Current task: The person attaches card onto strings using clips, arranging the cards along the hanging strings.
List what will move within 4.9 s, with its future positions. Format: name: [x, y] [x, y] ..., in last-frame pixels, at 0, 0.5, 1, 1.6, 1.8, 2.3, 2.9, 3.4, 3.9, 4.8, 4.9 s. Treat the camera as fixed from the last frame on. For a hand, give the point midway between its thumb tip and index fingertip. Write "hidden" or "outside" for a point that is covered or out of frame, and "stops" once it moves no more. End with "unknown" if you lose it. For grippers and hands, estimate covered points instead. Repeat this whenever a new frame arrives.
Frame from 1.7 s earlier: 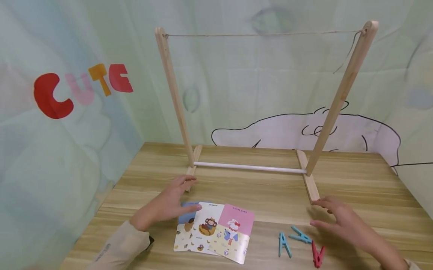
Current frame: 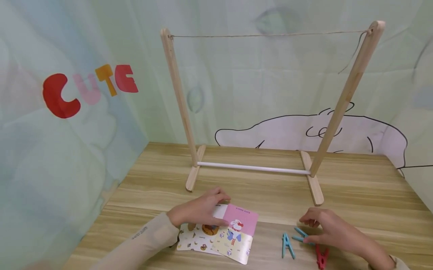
teal clothespin: [302, 235] [302, 235] [302, 235] [302, 235] [302, 235] [301, 234] [301, 233] [301, 233] [302, 231] [300, 228] [300, 227]
right hand: [291, 230] [289, 232] [288, 234] [285, 236] [285, 236] [283, 236] [282, 232] [282, 232] [283, 230] [286, 227] [286, 227]

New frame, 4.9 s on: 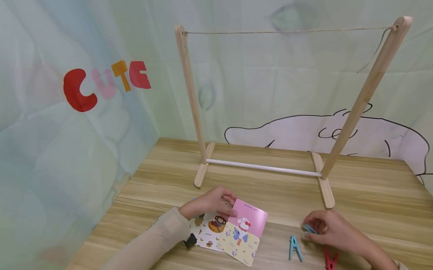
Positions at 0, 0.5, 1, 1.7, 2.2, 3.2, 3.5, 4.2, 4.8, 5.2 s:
pink and yellow rabbit card: [242, 231] [243, 229] [243, 223] [242, 209] [241, 201] [237, 192] [236, 189] [232, 180] [228, 172] [228, 167]
teal clothespin: [310, 229] [311, 233] [310, 232] [308, 227] [304, 222] [295, 208] [291, 202] [284, 192] [278, 185] [274, 178]
left hand: [230, 207] [230, 206] [229, 203] [225, 190] [223, 184] [219, 175] [218, 173] [213, 165] [209, 159] [208, 155]
right hand: [294, 229] [294, 228] [295, 227] [293, 220] [289, 215] [281, 201] [277, 197] [270, 187] [266, 179] [262, 173]

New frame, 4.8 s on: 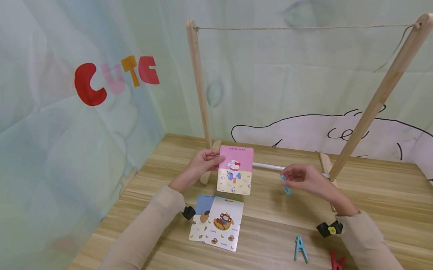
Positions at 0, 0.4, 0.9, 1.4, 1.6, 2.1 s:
pink and yellow rabbit card: [235, 170] [234, 165] [232, 162] [231, 158] [230, 154] [230, 149]
teal clothespin: [286, 184] [282, 178] [276, 172] [273, 168] [271, 164] [270, 158]
left hand: [216, 156] [215, 153] [213, 149] [212, 145] [211, 142] [210, 136]
right hand: [273, 179] [269, 173] [264, 166] [261, 162] [260, 159] [259, 153]

